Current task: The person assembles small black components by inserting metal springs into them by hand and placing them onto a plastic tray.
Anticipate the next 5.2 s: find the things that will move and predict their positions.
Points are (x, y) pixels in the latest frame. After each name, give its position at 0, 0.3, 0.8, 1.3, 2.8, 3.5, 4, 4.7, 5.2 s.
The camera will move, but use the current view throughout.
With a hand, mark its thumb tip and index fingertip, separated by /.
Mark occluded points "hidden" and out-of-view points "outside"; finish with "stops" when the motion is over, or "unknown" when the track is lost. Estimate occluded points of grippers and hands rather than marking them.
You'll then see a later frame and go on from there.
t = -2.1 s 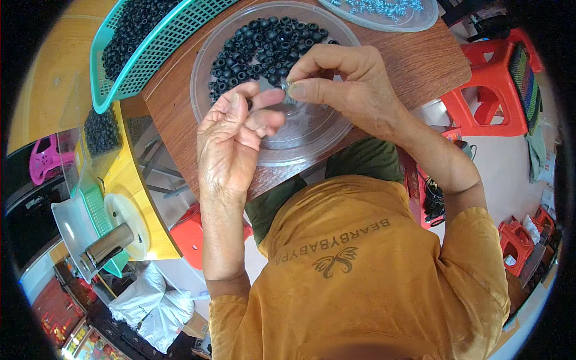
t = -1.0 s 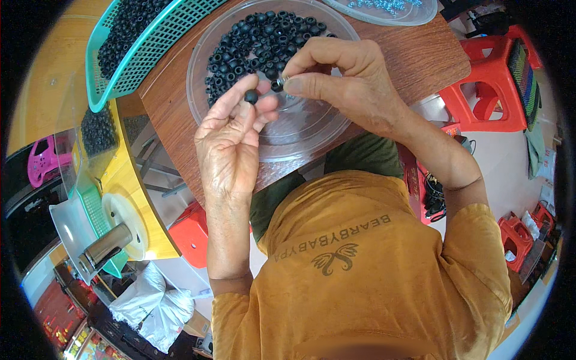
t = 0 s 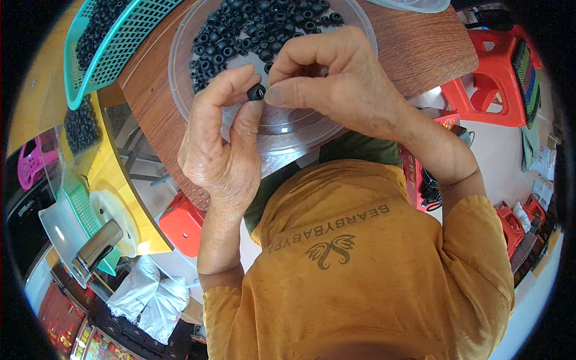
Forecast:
round black plastic shell: (256, 92) (258, 101) (255, 120) (259, 116) (186, 123) (229, 154) (242, 177) (310, 185) (322, 171)
small black plastic plunger: hidden hidden (245, 78) (245, 78) (245, 78) (265, 166) (294, 178) (337, 196) (350, 185)
tiny metal spring: (263, 92) (264, 98) (266, 107) (268, 115) hidden hidden hidden hidden hidden
left hand: (255, 102)/(239, 72) (264, 113)/(238, 82) (270, 133)/(240, 105) (271, 127)/(248, 105) (180, 143)/(170, 120) (224, 171)/(209, 150) (236, 197)/(220, 175) (308, 200)/(285, 184) (319, 186)/(295, 173)
right hand: (276, 98)/(281, 92) (274, 100)/(280, 103) unknown

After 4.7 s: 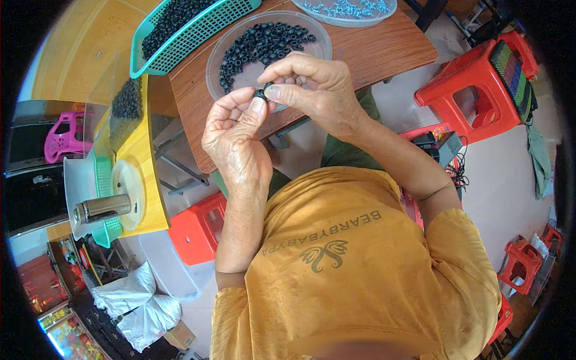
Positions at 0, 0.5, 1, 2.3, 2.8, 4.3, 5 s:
round black plastic shell: (260, 94) (269, 90) (266, 88) (248, 66) (255, 61) hidden hidden
round black plastic shell: hidden hidden hidden hidden hidden (260, 64) (249, 70)
small black plastic plunger: (267, 86) (276, 83) (270, 83) (248, 60) hidden hidden hidden
left hand: (257, 102)/(246, 93) (266, 98)/(253, 90) (267, 95)/(253, 87) (248, 71)/(241, 65) (249, 67)/(246, 63) (240, 80)/(238, 68) (249, 73)/(244, 65)
right hand: (274, 94)/(265, 83) (283, 87)/(275, 80) (277, 88)/(269, 81) (255, 61)/(252, 59) (261, 69)/(252, 48) outside (275, 54)/(271, 49)

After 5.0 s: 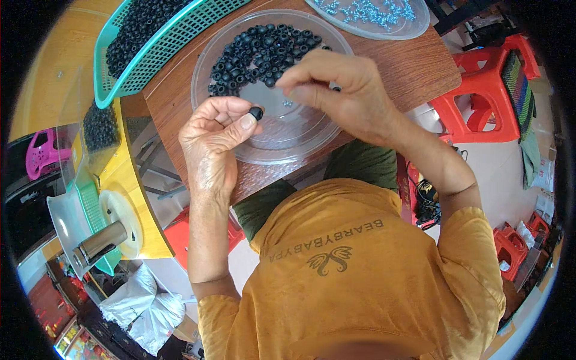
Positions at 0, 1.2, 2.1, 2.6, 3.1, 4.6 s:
round black plastic shell: (256, 113) (239, 106) (263, 116) (258, 112) (253, 109) (245, 99)
tiny metal spring: (287, 103) (287, 103) (268, 114) (268, 109) (268, 104) hidden
left hand: (256, 118)/(246, 104) (233, 112)/(222, 99) (261, 123)/(262, 105) (252, 119)/(254, 109) (251, 111)/(243, 99) (239, 104)/(233, 93)
right hand: (295, 96)/(289, 87) (282, 87)/(280, 77) (276, 114)/(280, 117) (272, 111)/(275, 105) (278, 106)/(280, 103) (315, 98)/(319, 90)

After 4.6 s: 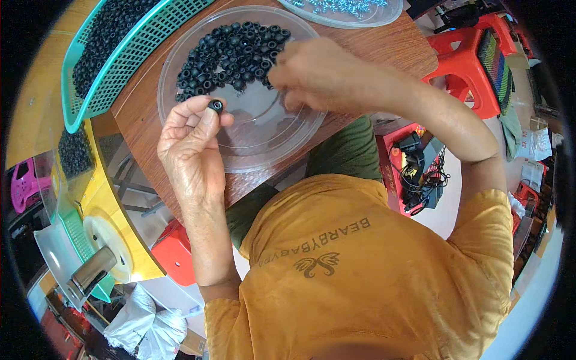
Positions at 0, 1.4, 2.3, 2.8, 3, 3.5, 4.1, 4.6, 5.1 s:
round black plastic shell: (216, 106) (239, 111) (239, 109) (242, 107) (240, 106) hidden hidden hidden hidden
round black plastic shell: hidden hidden hidden hidden hidden hidden hidden (261, 106) (238, 119)
left hand: (210, 112)/(202, 101) (236, 118)/(223, 108) (237, 118)/(223, 112) (232, 117)/(225, 111) (231, 116)/(221, 111) (222, 110)/(212, 103) (305, 100)/(316, 82) (268, 117)/(258, 100) (230, 125)/(225, 114)
right hand: (290, 97)/(292, 88) (250, 109)/(246, 104) (254, 108)/(252, 97) (254, 114)/(245, 95) (252, 113)/(244, 95) (255, 58)/(258, 40) unknown

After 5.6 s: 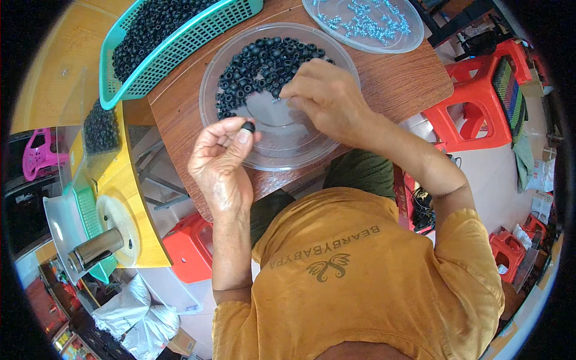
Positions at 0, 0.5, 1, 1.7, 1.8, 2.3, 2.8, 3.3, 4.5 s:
round black plastic shell: (248, 128) (242, 126) (259, 122) (266, 122) (269, 122) (278, 125) (272, 121) (265, 121) (250, 125)
tiny metal spring: (275, 100) (270, 109) (263, 120) hidden hidden hidden hidden hidden hidden
left hand: (248, 132)/(238, 123) (238, 132)/(231, 121) (250, 130)/(245, 116) (264, 130)/(251, 118) (266, 131)/(255, 119) (276, 134)/(265, 125) (269, 129)/(260, 120) (259, 126)/(253, 118) (242, 132)/(236, 121)
right hand: (293, 104)/(288, 99) (276, 112)/(278, 106) (272, 122)/(272, 110) (273, 130)/(277, 117) (276, 132)/(282, 118) (282, 131)/(294, 123) (279, 124)/(286, 117) (293, 101)/(293, 96) (309, 108)/(304, 105)

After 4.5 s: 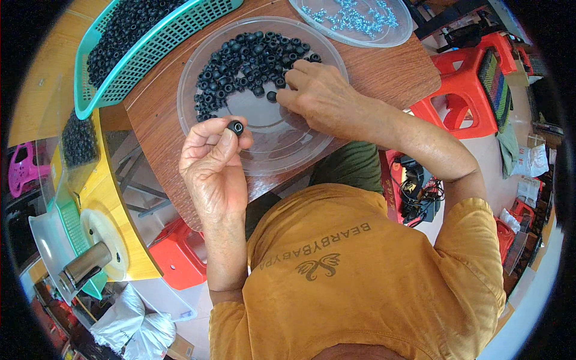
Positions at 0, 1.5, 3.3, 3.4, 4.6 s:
round black plastic shell: (235, 128) (246, 118) (264, 118) (264, 118) (312, 24)
small black plastic plunger: hidden (252, 111) (269, 110) (269, 110) hidden
left hand: (227, 137)/(220, 124) (237, 125)/(228, 116) (265, 128)/(242, 121) (266, 128)/(242, 121) (264, 113)/(255, 98)
right hand: (296, 106)/(291, 102) (261, 114)/(256, 106) (278, 123)/(286, 112) (279, 123)/(286, 111) (314, 39)/(322, 23)

